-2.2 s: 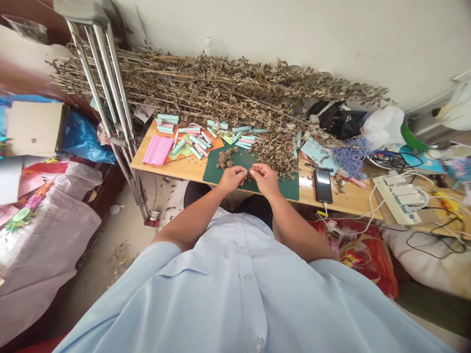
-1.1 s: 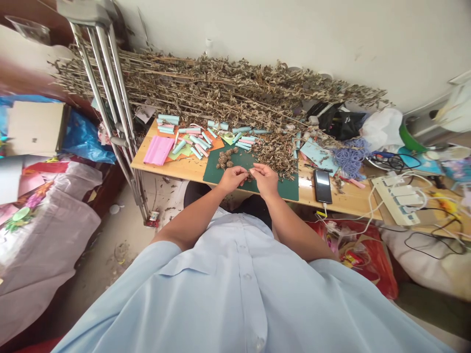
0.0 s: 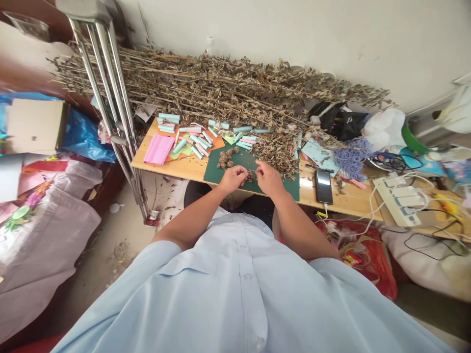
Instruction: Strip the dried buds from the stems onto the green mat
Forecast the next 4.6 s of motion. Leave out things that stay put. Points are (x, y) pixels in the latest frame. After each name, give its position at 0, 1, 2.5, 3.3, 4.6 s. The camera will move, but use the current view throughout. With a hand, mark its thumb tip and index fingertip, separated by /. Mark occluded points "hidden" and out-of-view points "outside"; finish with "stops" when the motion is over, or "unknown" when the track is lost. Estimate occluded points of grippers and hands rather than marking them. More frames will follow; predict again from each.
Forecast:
dried sprig with buds: hidden hidden (274, 154) (274, 157) (247, 175)
right hand: (258, 173)/(254, 162) (253, 171)/(250, 166) (274, 157)/(272, 151) (275, 153)/(276, 149) (249, 174)/(250, 176)

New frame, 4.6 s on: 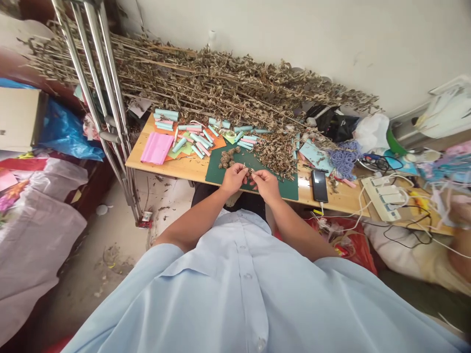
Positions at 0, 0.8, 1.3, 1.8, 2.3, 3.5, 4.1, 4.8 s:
right hand: (252, 174)/(252, 177) (250, 173)/(252, 176) (249, 175)/(250, 169) (253, 173)/(253, 169) (256, 172)/(252, 166) (250, 172)/(246, 172) (254, 168)/(252, 167) (252, 170)/(250, 170)

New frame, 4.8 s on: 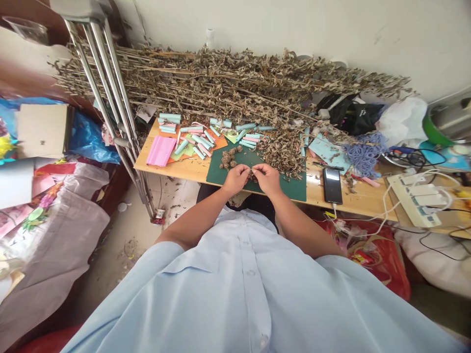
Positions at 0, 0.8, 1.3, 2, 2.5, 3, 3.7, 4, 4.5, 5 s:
dried sprig with buds: (251, 173) (252, 173) (252, 173) (252, 174) (253, 174) (252, 174) (252, 176) (258, 177) (259, 178) (250, 175)
left hand: (251, 169)/(250, 174) (250, 170)/(249, 174) (250, 171)/(249, 174) (250, 170)/(249, 174) (251, 170)/(249, 174) (251, 170)/(250, 174) (252, 172)/(250, 176) (255, 182)/(256, 186) (258, 186)/(258, 188) (250, 168)/(248, 170)
right hand: (254, 170)/(252, 169) (256, 171)/(253, 165) (256, 169)/(254, 164) (257, 170)/(254, 164) (257, 170)/(256, 165) (255, 171)/(252, 165) (256, 180)/(253, 180) (261, 174)/(259, 175) (262, 178)/(260, 177) (253, 190)/(249, 187)

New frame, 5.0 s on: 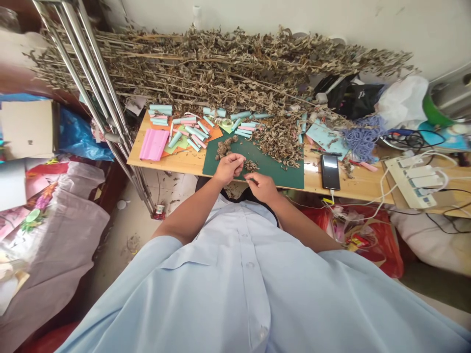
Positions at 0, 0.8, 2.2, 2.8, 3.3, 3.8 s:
right hand: (250, 180)/(246, 178) (248, 179)/(242, 177) (258, 157)/(256, 158) (250, 158)/(251, 156) stops

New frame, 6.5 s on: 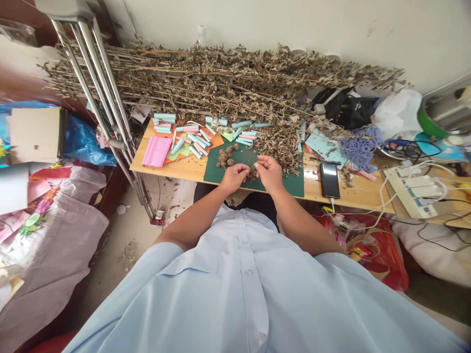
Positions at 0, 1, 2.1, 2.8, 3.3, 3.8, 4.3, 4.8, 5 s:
right hand: (256, 164)/(258, 158) (251, 166)/(254, 160) (250, 168)/(254, 160) (254, 167)/(258, 156) (249, 171)/(252, 159) (252, 170)/(255, 160) (251, 167)/(252, 161) (257, 164)/(260, 158) (259, 169)/(260, 164)

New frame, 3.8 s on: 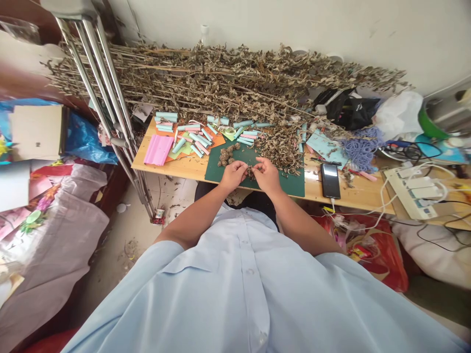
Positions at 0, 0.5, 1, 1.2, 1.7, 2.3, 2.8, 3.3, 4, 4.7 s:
dried sprig with buds: hidden hidden hidden hidden hidden (275, 140) (278, 136) (266, 154) (251, 169) (252, 169)
right hand: (253, 169)/(256, 159) (252, 166)/(253, 160) (259, 163)/(261, 158) (260, 168)/(261, 164) (252, 192)/(249, 193) (277, 140)/(273, 137) (281, 137)/(278, 134) (269, 151)/(270, 149) (252, 169)/(253, 163) (255, 166)/(256, 162)

